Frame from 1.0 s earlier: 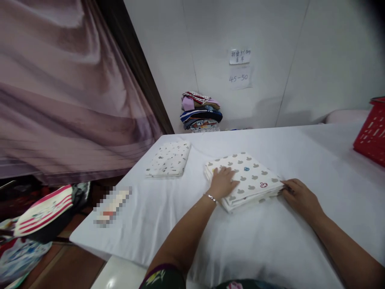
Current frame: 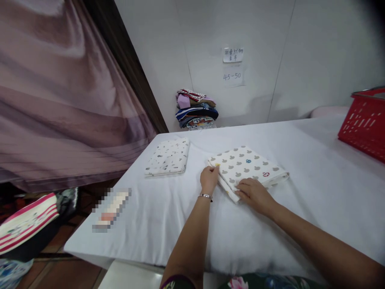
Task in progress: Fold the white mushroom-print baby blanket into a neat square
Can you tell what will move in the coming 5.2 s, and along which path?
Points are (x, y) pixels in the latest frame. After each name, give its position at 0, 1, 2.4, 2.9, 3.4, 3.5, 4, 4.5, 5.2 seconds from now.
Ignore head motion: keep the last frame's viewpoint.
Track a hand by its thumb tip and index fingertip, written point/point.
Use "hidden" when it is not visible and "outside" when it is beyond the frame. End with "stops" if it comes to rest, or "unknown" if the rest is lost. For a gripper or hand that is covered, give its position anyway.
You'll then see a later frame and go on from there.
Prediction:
white mushroom-print baby blanket: (245, 169) (242, 171) (251, 159) (250, 160) stops
left hand: (218, 166)/(217, 173) (216, 159)/(213, 158) (234, 173)/(236, 173) (238, 179)/(238, 176) (232, 173)/(238, 172) (235, 172)/(240, 171) (240, 173)/(244, 173) (241, 181)/(243, 176) (230, 179)/(235, 179)
right hand: (237, 191)/(236, 192) (275, 170)/(278, 162) (268, 173)/(264, 175) (269, 182)/(263, 179) (272, 181)/(262, 176) (273, 182)/(260, 175) (272, 180)/(259, 174) (270, 184)/(261, 180) (278, 182)/(264, 177)

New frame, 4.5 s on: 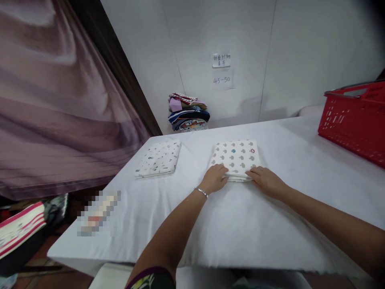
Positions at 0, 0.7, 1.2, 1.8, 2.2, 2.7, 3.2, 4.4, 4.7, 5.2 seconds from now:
left hand: (227, 178)/(229, 173) (217, 177)/(221, 177) (215, 180)/(220, 176) (229, 181)/(227, 171) (231, 182)/(227, 170) (233, 184)/(227, 170) (229, 184)/(227, 171) (245, 188)/(244, 170) (246, 180)/(241, 162) (245, 160)/(245, 147)
right hand: (253, 180)/(246, 176) (261, 177)/(249, 174) (261, 183)/(248, 176) (255, 177)/(246, 173) (213, 157)/(214, 149) (211, 157)/(213, 151) (234, 158)/(235, 150) (258, 168)/(259, 169) (256, 162)/(258, 160) (262, 161)/(255, 162)

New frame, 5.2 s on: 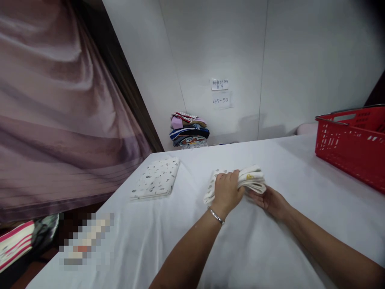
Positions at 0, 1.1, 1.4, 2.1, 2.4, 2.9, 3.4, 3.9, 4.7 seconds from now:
white mushroom-print baby blanket: (236, 184) (243, 193) (246, 179) (245, 185) (247, 180) (244, 181) stops
left hand: (241, 186)/(240, 172) (213, 191)/(214, 190) (229, 188)/(229, 187) (217, 176)/(213, 177) (223, 190)/(219, 188) (228, 202)/(225, 192) (229, 203)/(229, 197) (231, 202)/(232, 200) (238, 201)/(239, 199)
right hand: (260, 185)/(253, 185) (254, 176)/(255, 164) unknown

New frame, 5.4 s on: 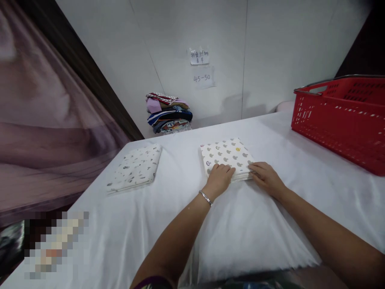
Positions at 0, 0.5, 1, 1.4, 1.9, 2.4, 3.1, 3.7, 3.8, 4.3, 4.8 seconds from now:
left hand: (229, 175)/(234, 172) (230, 175)/(234, 172) (228, 180)/(234, 176) (228, 181)/(233, 178) (227, 181)/(229, 179) (210, 185)/(211, 179) (207, 185)/(211, 179) (210, 180)/(212, 184) (210, 177)/(213, 178) (224, 176)/(223, 168) (232, 169)/(227, 160)
right hand: (251, 174)/(247, 168) (249, 174)/(245, 167) (256, 172)/(249, 170) (255, 175)/(248, 174) (254, 179)/(247, 174) (253, 179)/(248, 174) (253, 178)/(248, 174) (252, 179)/(247, 174) (251, 179)/(247, 174) (256, 158)/(253, 158) (241, 146)/(243, 151)

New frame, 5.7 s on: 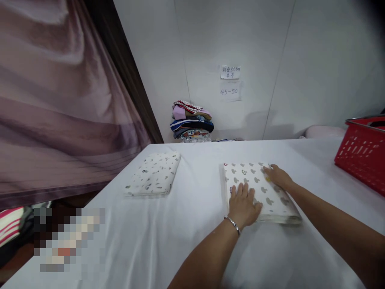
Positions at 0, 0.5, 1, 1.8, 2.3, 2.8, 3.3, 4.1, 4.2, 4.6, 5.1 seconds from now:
right hand: (265, 168)/(270, 168) (251, 169)/(252, 160) (247, 176)/(246, 168) (231, 175)/(228, 168) (235, 176)/(233, 168) (270, 184)/(277, 173) (265, 177)/(264, 166) (237, 209)/(230, 194) (240, 207)/(232, 193) (238, 202)/(236, 194) (244, 199)/(239, 196)

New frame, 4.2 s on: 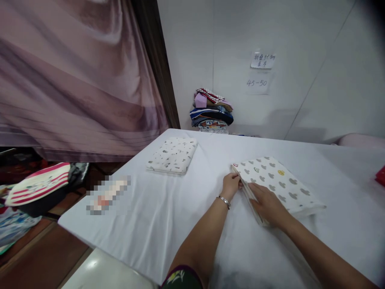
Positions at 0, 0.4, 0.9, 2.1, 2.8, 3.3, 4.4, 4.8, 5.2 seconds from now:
left hand: (240, 178)/(242, 176) (245, 182)/(246, 184) (244, 184)/(245, 187) (250, 190)/(250, 192) (250, 183)/(249, 191) (252, 181)/(250, 187) (252, 184)/(249, 188) (251, 184)/(249, 188) (256, 187)/(251, 183)
right hand: (253, 198)/(246, 185) (252, 194)/(250, 187) (258, 192)/(253, 188) (259, 187)/(256, 191) (276, 175)/(274, 175) (276, 162)/(279, 168) (289, 173)/(293, 181) (289, 176)/(295, 183) (276, 161)/(281, 167)

